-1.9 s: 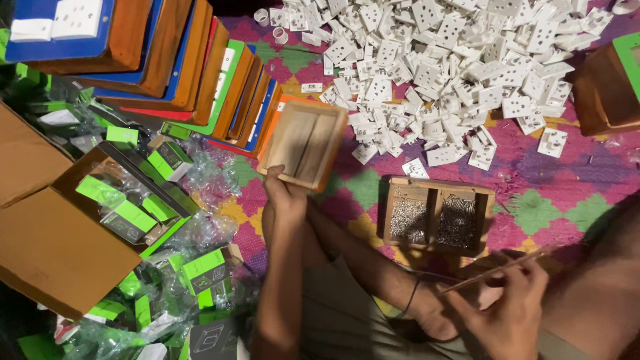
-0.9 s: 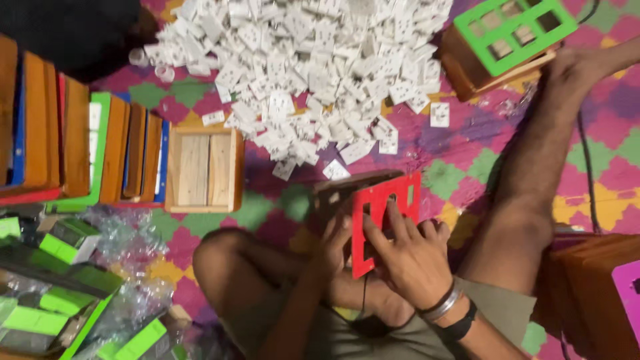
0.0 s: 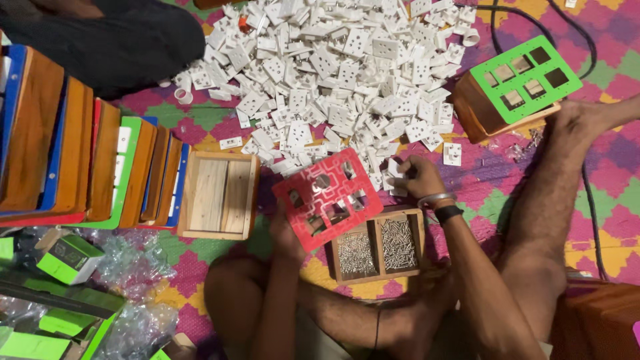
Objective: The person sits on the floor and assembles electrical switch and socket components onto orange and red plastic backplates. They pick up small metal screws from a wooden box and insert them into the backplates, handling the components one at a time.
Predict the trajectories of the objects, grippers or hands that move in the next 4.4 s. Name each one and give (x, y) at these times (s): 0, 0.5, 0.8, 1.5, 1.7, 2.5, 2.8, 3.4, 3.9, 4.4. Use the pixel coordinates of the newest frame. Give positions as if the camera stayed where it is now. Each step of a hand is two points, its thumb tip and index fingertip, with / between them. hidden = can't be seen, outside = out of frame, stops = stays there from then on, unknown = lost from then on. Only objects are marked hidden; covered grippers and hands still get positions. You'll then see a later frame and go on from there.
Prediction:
red plastic backplate: (327, 198) (318, 196) (327, 198) (364, 209) (362, 210) (363, 210) (362, 214) (336, 201) (350, 208) (354, 212)
narrow white switch module: hidden hidden (390, 179) (336, 214) (334, 219) (336, 217) (333, 218) (300, 207) (319, 213) (323, 214)
left hand: (277, 191)/(300, 175) (268, 193)/(287, 175) (280, 192)/(302, 179) (318, 205)/(346, 215) (312, 215)/(336, 198) (335, 220)/(333, 194) (329, 222)/(331, 196) (304, 210)/(309, 195) (311, 211)/(319, 195) (318, 212)/(332, 199)
right hand: (376, 172)/(394, 162) (353, 153)/(368, 146) (376, 180)/(387, 157) (348, 223)/(348, 221) (339, 227)/(345, 231) (342, 229)/(347, 220) (339, 227)/(345, 224) (392, 255)/(395, 247) (397, 250)/(399, 244) (396, 250)/(383, 244)

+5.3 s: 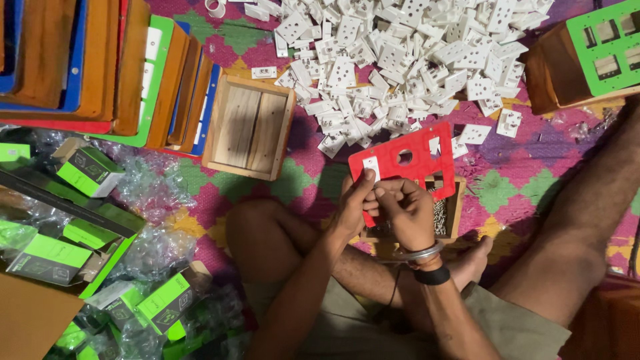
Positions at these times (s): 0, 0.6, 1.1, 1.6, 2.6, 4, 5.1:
red plastic backplate: (403, 170) (395, 166) (382, 163) (411, 182) (418, 188) (426, 145) (384, 117)
narrow white switch module: (371, 168) (354, 166) (347, 162) (378, 178) (387, 181) (372, 167) (375, 166)
left hand: (370, 169)/(373, 184) (352, 166)/(362, 154) (347, 162)/(353, 146) (371, 171)/(390, 164) (382, 181)/(392, 159) (372, 174)/(377, 160) (369, 172)/(362, 153)
right hand: (381, 189)/(377, 188) (403, 194)/(410, 203) (423, 212)/(423, 204) (424, 199)/(419, 189) (394, 175)/(402, 174) (447, 154)/(428, 158) (399, 177)/(393, 180)

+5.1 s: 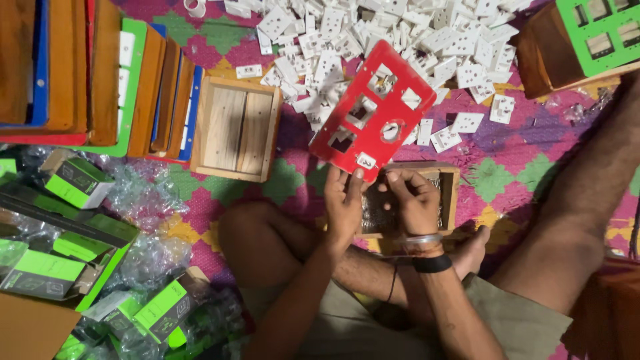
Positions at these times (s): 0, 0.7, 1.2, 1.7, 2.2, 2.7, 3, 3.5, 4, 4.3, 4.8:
red plastic backplate: (372, 110) (368, 117) (365, 116) (367, 109) (380, 116) (398, 120) (399, 122) (401, 124) (418, 135) (413, 163) (350, 151)
narrow white switch module: (366, 161) (366, 164) (365, 160) (364, 158) (372, 162) hidden hidden hidden hidden (363, 155) (308, 151)
left hand: (360, 168)/(352, 148) (361, 173)/(350, 154) (360, 170)/(351, 153) (358, 166)/(349, 147) (367, 169)/(359, 145) (376, 177)/(375, 155) (376, 177)/(377, 162) (375, 184)/(380, 163) (380, 186)/(380, 175) (361, 165)/(363, 159) (290, 145)/(310, 122)
right hand: (390, 171)/(385, 174) (381, 165)/(382, 164) (386, 191)/(379, 180) (365, 222)/(370, 210) (385, 197)/(386, 191) (385, 163)/(383, 160) (382, 167)/(388, 164) (396, 162)/(402, 163) (413, 161)/(413, 162) (468, 169)/(453, 162) (467, 111)/(463, 112)

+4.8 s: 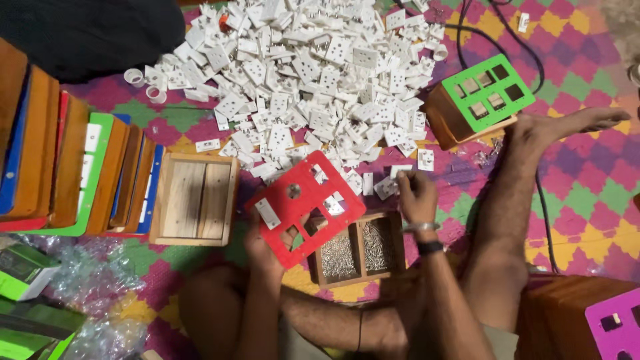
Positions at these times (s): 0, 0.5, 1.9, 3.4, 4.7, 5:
red plastic backplate: (305, 209) (310, 210) (332, 222) (317, 212) (340, 228) (340, 228)
narrow white switch module: (267, 213) (275, 213) (303, 220) (282, 215) (310, 223) (312, 224)
narrow white switch module: (368, 183) (368, 183) (385, 208) (337, 183) (367, 202) (368, 202)
left hand: (249, 209)/(267, 188) (262, 205)/(275, 186) (292, 212)/(301, 194) (270, 208)/(284, 192) (296, 212)/(310, 197) (299, 216)/(311, 199)
right hand: (396, 168)/(394, 168) (379, 152)/(383, 143) (390, 209)/(390, 194) (377, 247)/(383, 240) (382, 215)/(377, 213) (378, 217)/(381, 215)

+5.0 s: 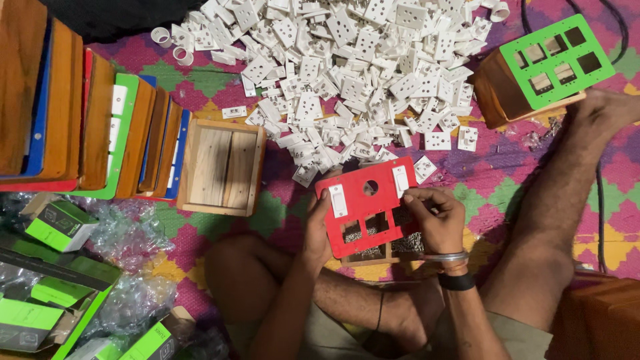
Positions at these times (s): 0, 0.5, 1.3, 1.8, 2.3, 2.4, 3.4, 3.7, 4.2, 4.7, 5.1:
red plastic backplate: (367, 206) (350, 192) (374, 213) (378, 217) (368, 206) (376, 215) (332, 207) (312, 203) (325, 204) (333, 209) (335, 209)
narrow white switch module: (338, 200) (312, 191) (342, 203) (348, 206) (332, 198) (339, 206) (328, 234) (324, 242) (333, 246) (338, 250) (339, 251)
narrow white switch module: (400, 181) (374, 162) (408, 192) (412, 197) (401, 181) (406, 189) (352, 177) (337, 174) (353, 180) (365, 186) (367, 188)
left hand: (324, 191)/(338, 174) (301, 185)/(314, 171) (331, 193)/(345, 178) (337, 197)/(350, 181) (321, 185)/(337, 173) (341, 196)/(327, 170) (337, 204)/(337, 179) (311, 202)/(322, 178) (325, 202)/(343, 181) (334, 205)/(355, 187) (340, 205)/(360, 187)
right hand: (409, 197)/(412, 194) (402, 230)/(406, 221) (432, 210)/(431, 204) (420, 188)/(420, 184) (420, 198)/(420, 187) (425, 210)/(422, 194) (403, 211)/(396, 209) (358, 247)/(359, 240) (372, 233)/(371, 228) (386, 196)/(384, 195) (385, 192)/(381, 194)

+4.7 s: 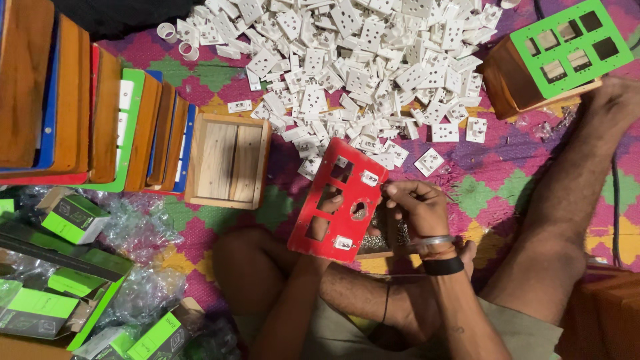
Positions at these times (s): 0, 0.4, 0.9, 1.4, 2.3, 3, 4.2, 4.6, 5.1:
red plastic backplate: (338, 201) (340, 202) (339, 202) (340, 203) (346, 205) (331, 202) (353, 206) (356, 213) (357, 214)
narrow white switch module: (343, 242) (344, 244) (344, 244) (346, 245) (349, 247) (339, 240) (351, 248) (355, 252) (355, 254)
narrow white switch module: (370, 178) (372, 180) (370, 179) (372, 179) (377, 183) (363, 176) (384, 188) (394, 195) hidden
left hand: (339, 197)/(360, 179) (344, 197)/(365, 179) (337, 201)/(356, 180) (338, 199)/(356, 179) (347, 204)/(351, 181) (328, 190)/(361, 186) (355, 202)/(361, 186) (365, 208)/(364, 196) (366, 208)/(380, 200)
right hand: (392, 188)/(390, 187) (391, 185)/(387, 186) (383, 185)/(388, 187) (382, 188)/(389, 184) (387, 190)/(391, 184) (398, 213)/(390, 191) (412, 202)/(410, 198) (400, 194)/(396, 191) (397, 196)/(397, 193)

